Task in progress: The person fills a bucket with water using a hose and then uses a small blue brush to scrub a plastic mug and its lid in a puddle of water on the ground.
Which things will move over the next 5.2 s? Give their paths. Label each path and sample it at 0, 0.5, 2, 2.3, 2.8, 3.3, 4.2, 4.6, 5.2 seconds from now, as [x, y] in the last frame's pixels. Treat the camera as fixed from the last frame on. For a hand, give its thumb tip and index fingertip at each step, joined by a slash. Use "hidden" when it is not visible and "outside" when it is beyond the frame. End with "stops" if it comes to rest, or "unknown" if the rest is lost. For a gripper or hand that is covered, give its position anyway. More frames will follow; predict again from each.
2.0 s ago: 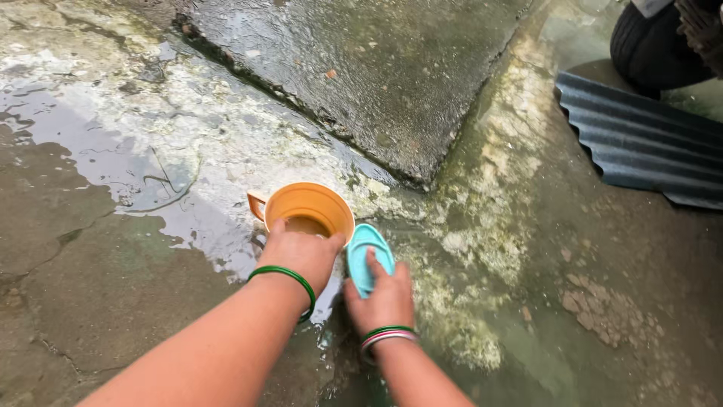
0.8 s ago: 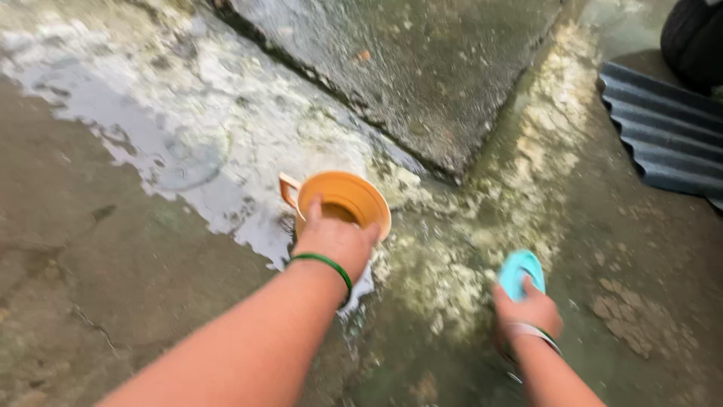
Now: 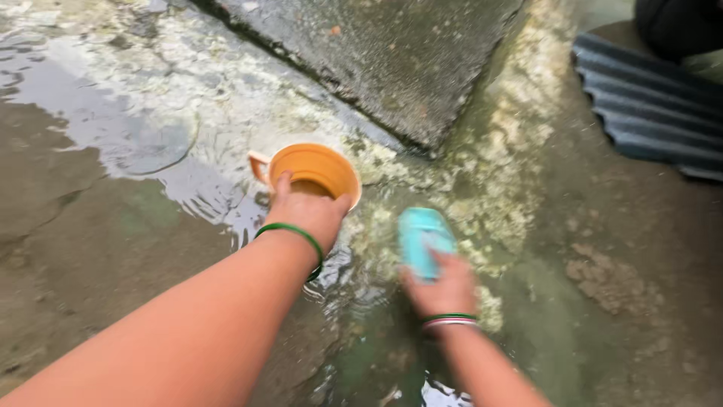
orange plastic mug: [313, 181] [309, 177] [319, 227] [327, 233] [350, 242] [362, 243] [365, 245] [361, 251] [355, 251]
small blue scrub brush: [426, 243] [434, 255] [394, 254] [448, 260] [455, 293] [432, 295] [417, 274] [428, 298] [435, 329]
left hand: [322, 214]/[338, 208] [316, 210]/[335, 205] [310, 273]/[317, 274] [318, 272]/[325, 276] [333, 284]/[341, 287] [357, 280]/[367, 286] [365, 283]/[373, 289] [363, 287]/[374, 293] [359, 287]/[372, 292]
right hand: [404, 273]/[429, 250] [412, 282]/[437, 256] [382, 299]/[389, 255] [416, 294]/[433, 256] [437, 323]/[464, 290] [419, 325]/[444, 295] [406, 310]/[428, 280] [411, 332]/[439, 298] [422, 365]/[438, 315]

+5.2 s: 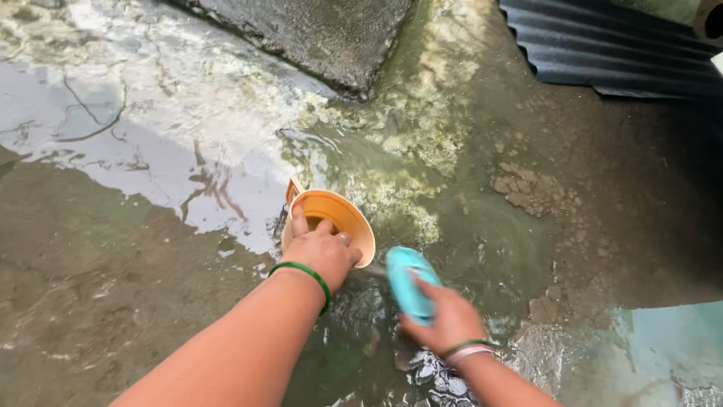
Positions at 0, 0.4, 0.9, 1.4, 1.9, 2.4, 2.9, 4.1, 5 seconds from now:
orange plastic mug: [330, 228] [336, 225] [327, 221] [324, 215] [304, 201] [296, 208] [292, 213] stops
small blue scrub brush: [413, 285] [403, 297] [430, 307] [419, 308] [416, 293] [412, 253] [401, 249] [365, 214] [378, 267]
left hand: [340, 262]/[352, 263] [343, 257]/[352, 261] [330, 255]/[344, 258] [329, 247]/[341, 253] [304, 235]/[320, 235] [300, 244]/[316, 240] [299, 248]/[313, 242] [303, 247]/[312, 243] [296, 252]/[308, 249]
right hand: [405, 319]/[414, 272] [398, 335]/[410, 288] [415, 341]/[431, 298] [411, 349]/[413, 294] [404, 334]/[408, 287] [396, 296]/[404, 247] [386, 286]/[403, 243] [350, 256]/[368, 216] [375, 317]/[372, 271]

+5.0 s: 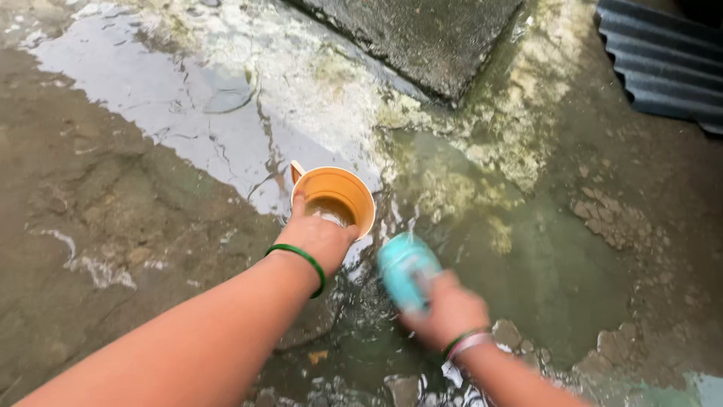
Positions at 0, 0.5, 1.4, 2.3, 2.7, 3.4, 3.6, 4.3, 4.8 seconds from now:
orange plastic mug: [332, 206] [352, 229] [391, 230] [406, 234] [402, 231] [389, 218] [383, 210] [339, 198] [334, 197]
small blue scrub brush: [409, 272] [467, 301] [449, 325] [456, 344] [501, 296] [403, 295] [482, 289] [399, 281] [383, 304]
left hand: [332, 242]/[344, 243] [345, 261]/[357, 261] [381, 262]/[389, 265] [391, 266]/[399, 269] [391, 264]/[398, 266] [393, 253]/[389, 257] [375, 246]/[378, 249] [332, 232]/[343, 231] [326, 228]/[342, 229]
right hand: [400, 321]/[403, 276] [440, 338]/[449, 287] [451, 366]/[438, 312] [464, 385]/[443, 325] [484, 320]/[506, 281] [400, 332]/[420, 287] [453, 320]/[475, 279] [388, 316]/[409, 272] [386, 338]/[389, 286]

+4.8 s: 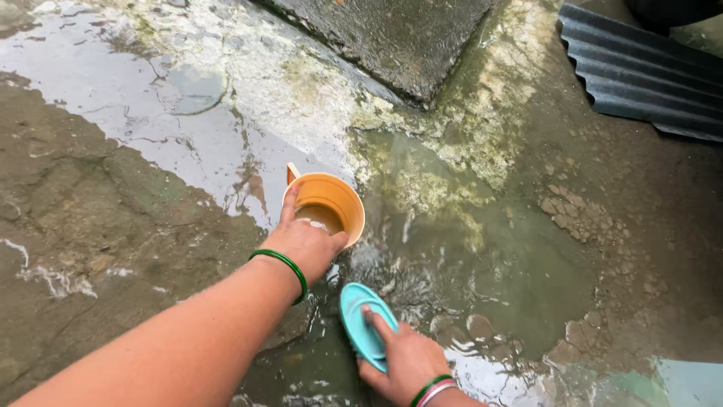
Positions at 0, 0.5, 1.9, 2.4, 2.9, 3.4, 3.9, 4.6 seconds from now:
orange plastic mug: [323, 211] [289, 206] [225, 169] [230, 168] [243, 155] [243, 151] [249, 152] [248, 138]
small blue scrub brush: [369, 324] [322, 326] [348, 237] [374, 188] [347, 180] [354, 164] [407, 155] [358, 167]
left hand: [314, 243]/[330, 245] [291, 241]/[296, 242] [220, 210]/[238, 204] [233, 201]/[251, 202] [245, 186]/[260, 190] [246, 183]/[260, 186] [250, 184]/[266, 187] [267, 171]/[275, 174]
right hand: [372, 361]/[377, 305] [338, 361]/[339, 303] [338, 272]/[354, 230] [343, 213]/[373, 185] [331, 202]/[358, 172] [338, 198]/[358, 163] [366, 162]/[400, 149] [353, 201]/[380, 171]

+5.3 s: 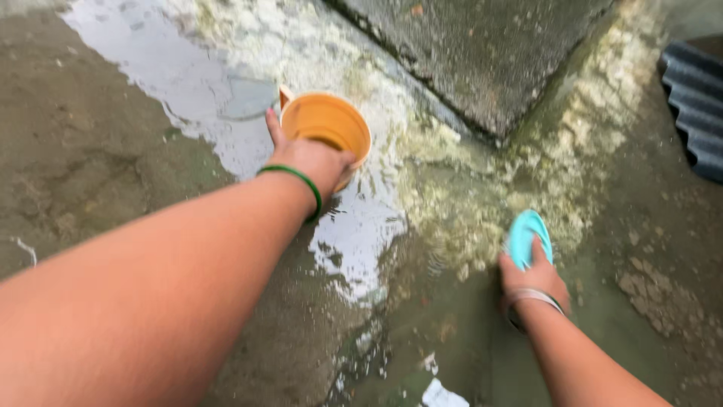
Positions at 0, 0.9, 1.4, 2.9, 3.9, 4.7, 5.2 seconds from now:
orange plastic mug: [324, 133] [312, 143] [200, 176] [9, 184] [34, 207] [159, 237] [199, 237]
small blue scrub brush: [529, 241] [415, 208] [368, 192] [286, 160] [322, 217] [250, 336] [338, 338]
left hand: [327, 172]/[342, 172] [313, 171]/[326, 170] [189, 213]/[223, 201] [10, 234]/[51, 212] [41, 265]/[73, 244] [138, 295]/[170, 280] [186, 290]/[214, 271]
right hand: [492, 253]/[534, 237] [392, 248]/[414, 208] [351, 237]/[362, 184] [252, 217]/[269, 159] [275, 265]/[317, 212] [251, 404]/[266, 334] [310, 402]/[329, 332]

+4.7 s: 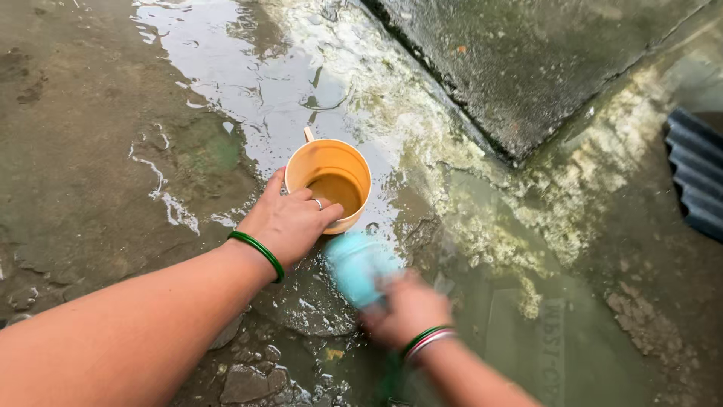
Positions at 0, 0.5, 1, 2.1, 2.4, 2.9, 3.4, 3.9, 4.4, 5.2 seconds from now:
orange plastic mug: [328, 184] [356, 188] [404, 185] [363, 224] [359, 227] [364, 235] [382, 233] [398, 231] [416, 245] [442, 259]
small blue scrub brush: [364, 270] [433, 279] [464, 268] [382, 297] [461, 317] [475, 312] [479, 310] [489, 317] [486, 342] [536, 349]
left hand: [310, 222]/[327, 217] [344, 224]/[361, 215] [394, 220]/[407, 214] [354, 265]/[373, 251] [340, 273]/[364, 259] [343, 275]/[370, 262] [366, 270]/[383, 264] [379, 269]/[399, 264] [395, 279]/[412, 277] [414, 292]/[437, 290]
right hand: [364, 317]/[373, 272] [411, 320]/[425, 274] [446, 302]/[471, 259] [395, 332]/[385, 296] [454, 345]/[451, 310] [450, 332]/[455, 309] [466, 336]/[468, 307] [476, 345]/[482, 317] [453, 371]/[474, 348] [487, 368]/[513, 355]

